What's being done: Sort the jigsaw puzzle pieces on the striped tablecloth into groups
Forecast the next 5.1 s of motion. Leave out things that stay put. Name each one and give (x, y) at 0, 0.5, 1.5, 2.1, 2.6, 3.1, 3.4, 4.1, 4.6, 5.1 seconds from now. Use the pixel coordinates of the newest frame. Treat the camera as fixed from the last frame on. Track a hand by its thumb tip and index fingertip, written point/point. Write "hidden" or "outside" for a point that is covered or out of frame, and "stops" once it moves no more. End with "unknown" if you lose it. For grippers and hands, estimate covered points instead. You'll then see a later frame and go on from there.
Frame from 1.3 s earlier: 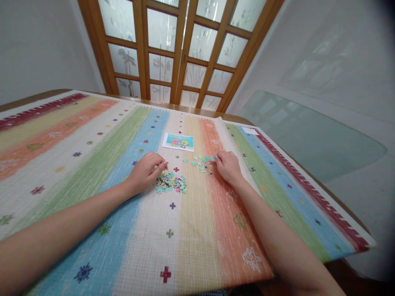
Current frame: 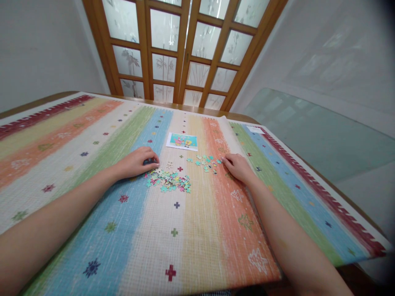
small pale puzzle piece: hidden hidden (180, 176) (189, 170) (219, 167) (217, 167) (217, 166) hidden hidden hidden
left hand: (159, 166)/(157, 164) (159, 166)/(156, 164) (179, 182)/(173, 173) (179, 178)/(170, 173) (166, 161)/(159, 160) (160, 155)/(157, 154) (159, 157)/(159, 152) (159, 174)/(162, 171) (158, 173)/(161, 174) (161, 178)/(159, 175)
right hand: (223, 160)/(225, 165) (223, 159)/(226, 165) (184, 176)/(183, 179) (193, 170)/(192, 173) (220, 167)/(222, 170) (219, 167)/(221, 170) (219, 168)/(219, 168) (222, 167)/(222, 169) stops

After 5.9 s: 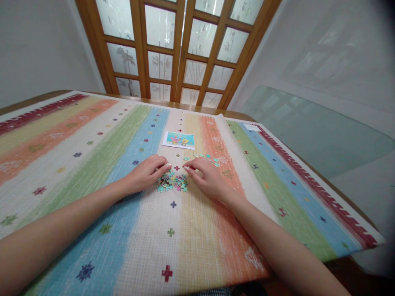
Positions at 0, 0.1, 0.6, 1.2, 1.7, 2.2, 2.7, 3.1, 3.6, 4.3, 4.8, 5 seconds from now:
light green puzzle piece: (169, 164) (175, 169) (177, 173) (216, 162) (217, 164) (217, 162) hidden hidden hidden hidden hidden hidden
small pale puzzle piece: hidden hidden hidden hidden hidden hidden hidden hidden hidden (182, 173) (189, 163) (215, 152)
left hand: (172, 166)/(163, 174) (174, 169)/(164, 176) (177, 170)/(169, 181) (174, 174)/(166, 178) (169, 162)/(169, 162) (172, 165)/(167, 169) (176, 173)/(174, 176) (163, 160)/(165, 163) (163, 176)/(165, 173) (172, 176)/(165, 178) (174, 174)/(166, 179) (163, 160)/(157, 167)
right hand: (186, 169)/(184, 171) (178, 175)/(178, 177) (175, 175)/(176, 180) (216, 164)/(223, 170) (217, 167)/(222, 174) (219, 164)/(224, 168) (184, 168)/(185, 186) (182, 176)/(190, 187) (183, 176)/(192, 186) (183, 174)/(189, 183) (193, 163)/(195, 171) (217, 150)/(218, 159)

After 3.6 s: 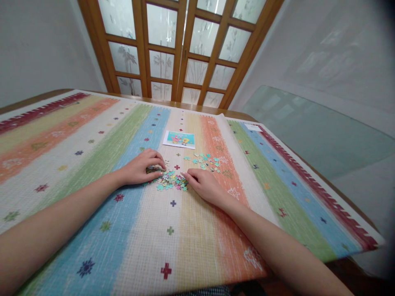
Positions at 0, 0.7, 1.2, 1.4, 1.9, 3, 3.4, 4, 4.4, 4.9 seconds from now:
small pale puzzle piece: hidden (182, 172) (189, 162) (216, 151) (215, 154) hidden hidden hidden hidden hidden
turquoise puzzle piece: hidden hidden hidden hidden hidden hidden hidden (175, 174) (222, 150) (220, 156)
left hand: (163, 175)/(166, 172) (172, 175)/(165, 177) (174, 173)/(166, 178) (163, 159)/(157, 165) (161, 155)/(157, 162) (161, 178)/(157, 174) (170, 174)/(162, 175) (177, 182)/(166, 186) (165, 159)/(159, 169) (160, 157)/(156, 165)
right hand: (183, 175)/(192, 185) (183, 173)/(189, 182) (193, 162)/(195, 170) (218, 149)/(218, 158) (217, 153)/(218, 159) (221, 151)/(221, 157) (214, 149)/(217, 157) (179, 170)/(184, 177) (227, 149)/(224, 155) (222, 155)/(223, 161)

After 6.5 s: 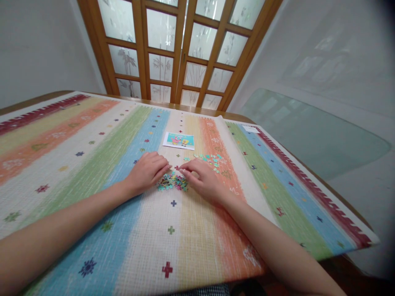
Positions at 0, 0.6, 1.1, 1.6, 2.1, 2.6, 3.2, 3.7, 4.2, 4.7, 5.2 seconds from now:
small greenish puzzle piece: (171, 167) (175, 172) (223, 160) (221, 164) hidden hidden hidden hidden hidden hidden hidden
light turquoise puzzle piece: hidden hidden hidden hidden hidden hidden hidden hidden (165, 168) (176, 172) (175, 173)
left hand: (171, 168)/(165, 172) (174, 171)/(167, 176) (168, 165)/(164, 171) (166, 162)/(163, 168) (161, 175)/(162, 174) (162, 178)/(159, 175) (162, 178)/(159, 175) (161, 178)/(160, 176) (165, 168)/(161, 170) (175, 170)/(172, 175) (172, 170)/(175, 168)
right hand: (181, 171)/(179, 173) (176, 174)/(175, 176) (227, 160)/(226, 163) (227, 165)/(223, 168) (226, 163)/(222, 164) (224, 163)/(221, 165) (223, 163)/(222, 165) (223, 163)/(222, 165) (224, 156)/(222, 157) (177, 175)/(175, 175) (176, 174)/(177, 176)

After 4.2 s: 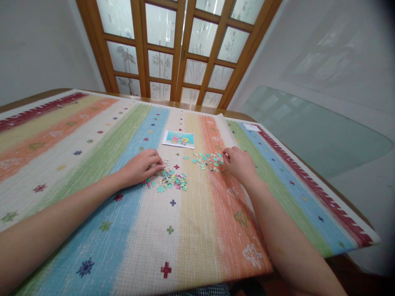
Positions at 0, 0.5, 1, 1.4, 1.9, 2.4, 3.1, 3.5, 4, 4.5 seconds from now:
light turquoise puzzle piece: (164, 167) (175, 171) (174, 173) (218, 162) (218, 170) (221, 168) stops
left hand: (164, 167)/(161, 169) (174, 169)/(171, 175) (171, 169)/(174, 167) (162, 160)/(165, 156) (163, 160)/(165, 157) (161, 159)/(163, 156) (165, 173)/(172, 169) (163, 168)/(168, 166) (153, 169)/(156, 166) (158, 171)/(159, 170)
right hand: (224, 155)/(222, 156) (176, 175)/(174, 174) (175, 174)/(176, 175) (222, 161)/(219, 164) (226, 170)/(222, 173) (228, 164)/(222, 165) stops

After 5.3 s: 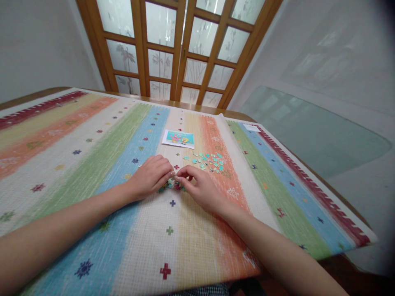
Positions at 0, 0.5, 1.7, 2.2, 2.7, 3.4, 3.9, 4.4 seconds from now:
small pale puzzle piece: (174, 174) (207, 154) (206, 151) hidden hidden hidden hidden hidden
turquoise puzzle piece: hidden hidden hidden hidden hidden (173, 173) (180, 173) (215, 151)
left hand: (174, 174)/(170, 178) (163, 161)/(161, 169) (161, 158)/(160, 165) (163, 162)/(162, 165) (169, 188)/(170, 178) (173, 175)/(169, 176) (172, 172)/(171, 174) (166, 163)/(168, 163)
right hand: (177, 178)/(176, 180) (210, 156)/(209, 158) (210, 153)/(206, 151) (201, 162)/(196, 160) (182, 182)/(176, 179) (175, 185)/(173, 178) (182, 173)/(182, 175) (216, 151)/(215, 154)

